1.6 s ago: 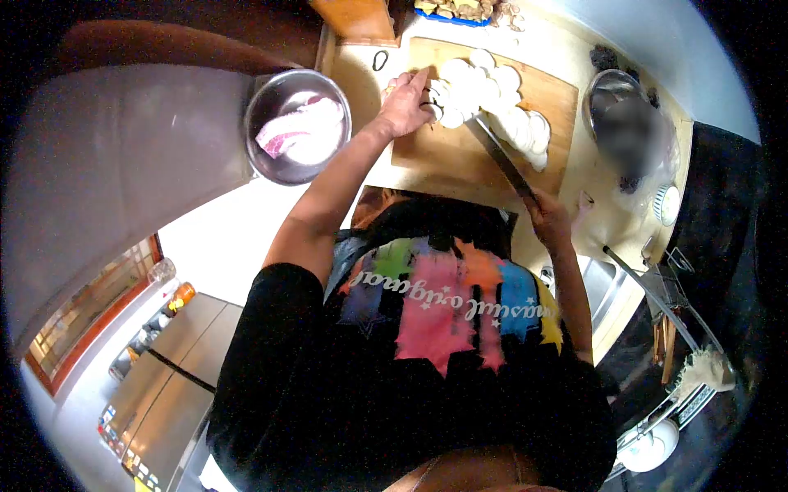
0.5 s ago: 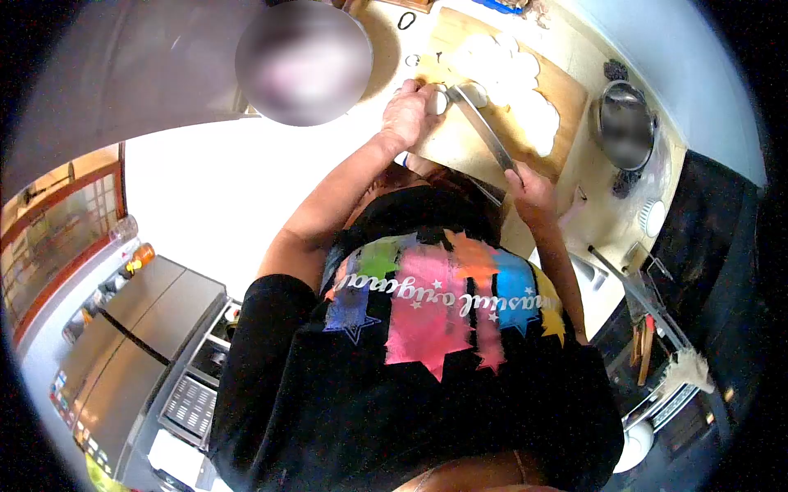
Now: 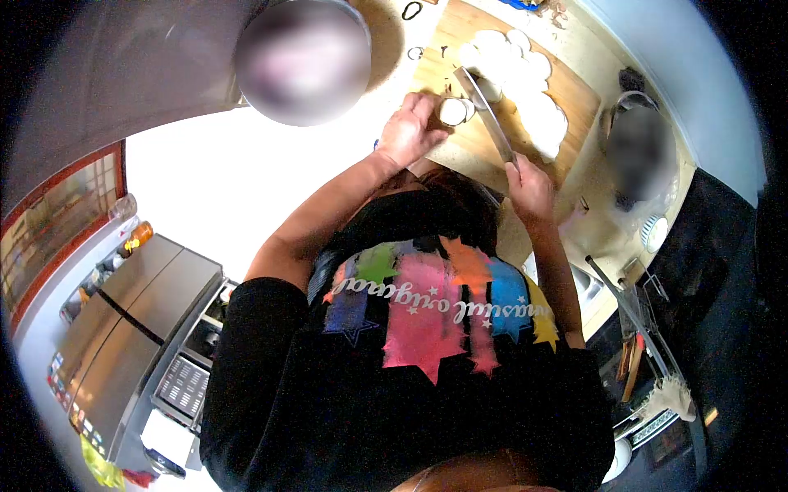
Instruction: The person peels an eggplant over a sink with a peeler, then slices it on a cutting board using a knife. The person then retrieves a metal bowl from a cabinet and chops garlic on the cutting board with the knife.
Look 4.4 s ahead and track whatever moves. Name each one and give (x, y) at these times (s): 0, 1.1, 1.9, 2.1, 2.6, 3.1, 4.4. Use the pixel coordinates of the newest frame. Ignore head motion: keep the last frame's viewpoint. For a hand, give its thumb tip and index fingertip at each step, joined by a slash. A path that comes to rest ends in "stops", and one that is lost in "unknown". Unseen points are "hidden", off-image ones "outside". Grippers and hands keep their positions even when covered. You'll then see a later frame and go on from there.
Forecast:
steel cleaver: (489, 121) (459, 104) (459, 104) (454, 102) (455, 104) (452, 97) (449, 96)
left hand: (443, 134)/(438, 100) (448, 129)/(458, 111) (448, 127)/(453, 114) stops
right hand: (509, 163)/(511, 154) (485, 144)/(490, 134) (485, 140)/(494, 140) (477, 139)/(484, 135) (483, 143)/(491, 142) (480, 136)/(489, 134) (472, 135)/(484, 136)

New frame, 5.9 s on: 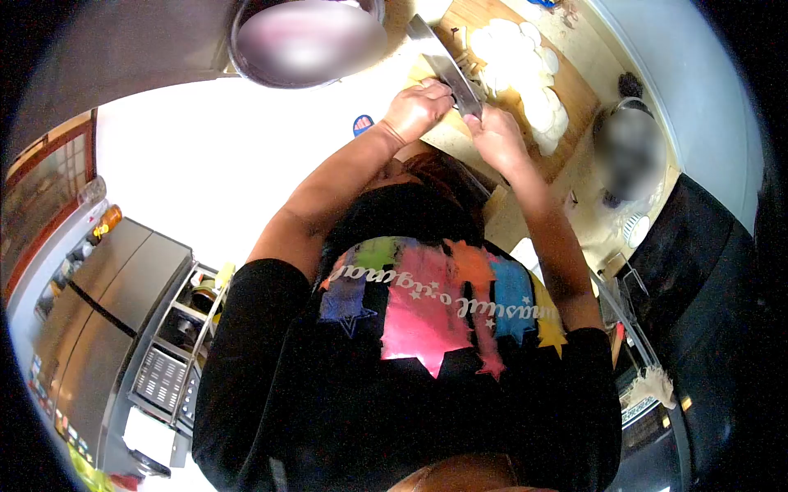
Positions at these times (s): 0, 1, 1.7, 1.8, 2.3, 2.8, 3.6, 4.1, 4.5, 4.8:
steel cleaver: (449, 73) (515, 102) (516, 104) (514, 105) (503, 96) (469, 69) (474, 66) (461, 73) (495, 69) (481, 60)
small bunch of eggplant pieces: (457, 92) (473, 91) (472, 87) (471, 80) (468, 80) (467, 85) (463, 88) (474, 79) stops
left hand: (443, 108)/(450, 103) (469, 82)/(482, 69) (479, 111)/(487, 88) (476, 92)/(471, 65) (461, 104)/(466, 64) (468, 101)/(467, 69) (457, 100)/(459, 79) (452, 103)/(455, 86) (462, 72)/(472, 61) (458, 72)/(469, 63)
right hand: (466, 118)/(475, 121) (525, 148)/(530, 146) (523, 150)/(530, 155) (523, 150)/(528, 155) (514, 143)/(520, 147) (484, 116)/(493, 119) (483, 113)/(491, 119) (477, 119)/(485, 125) (507, 118)/(514, 121) (491, 107)/(499, 112)

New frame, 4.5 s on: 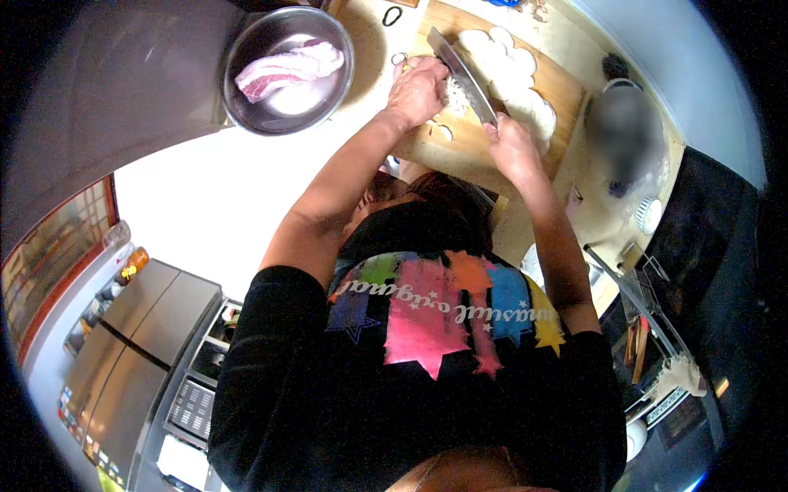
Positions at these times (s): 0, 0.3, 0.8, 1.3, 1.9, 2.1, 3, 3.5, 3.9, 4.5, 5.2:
steel cleaver: (467, 81) (453, 74) (488, 91) (447, 92) (427, 104) (429, 95) (424, 86) (475, 79) (522, 89) (512, 125) (493, 159)
small bunch of eggplant pieces: (452, 96) (450, 97) (446, 97) (436, 104) (440, 97) (445, 94) (442, 93) (445, 91) (447, 87) (454, 94) (461, 96)
left hand: (437, 91)/(445, 77) (434, 91)/(443, 80) (425, 102)/(436, 86) (425, 106)/(430, 89) (419, 124)/(416, 109) (421, 125)/(425, 112) (412, 125)/(416, 116) (444, 127)/(456, 112) (455, 122)/(463, 110) (461, 111)/(450, 70) (470, 111)/(459, 79)
right hand: (487, 127)/(495, 128) (471, 119)/(481, 122) (502, 139)/(510, 142) (471, 134)/(484, 136) (456, 143)/(467, 142) (451, 137)/(461, 138) (445, 129)/(457, 133) (482, 128)/(486, 131) (513, 130)/(512, 141) (505, 164)/(503, 180) (490, 192)/(488, 212)

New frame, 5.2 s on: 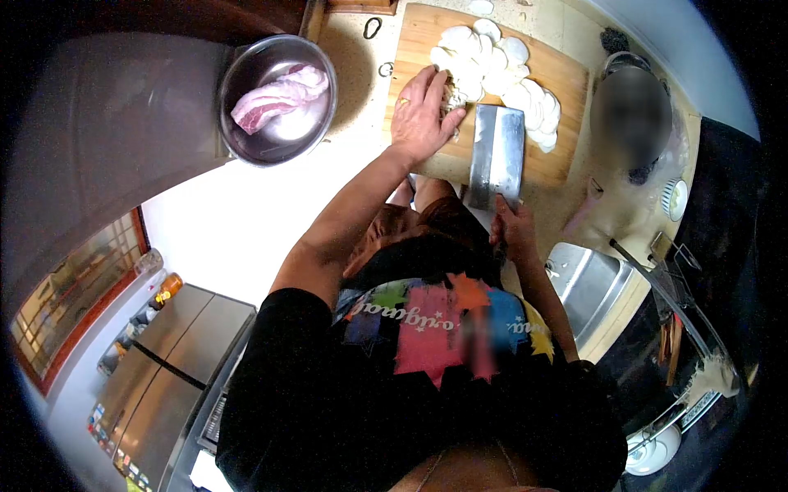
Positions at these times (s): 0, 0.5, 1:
steel cleaver: (497, 160) (453, 141) (511, 149)
small bunch of eggplant pieces: (451, 98) (449, 100) (514, 101)
left hand: (463, 113)/(446, 80) (459, 110)/(445, 82) (525, 121)/(511, 84)
right hand: (498, 196)/(499, 218) (445, 170)/(449, 191) (491, 192)/(496, 212)

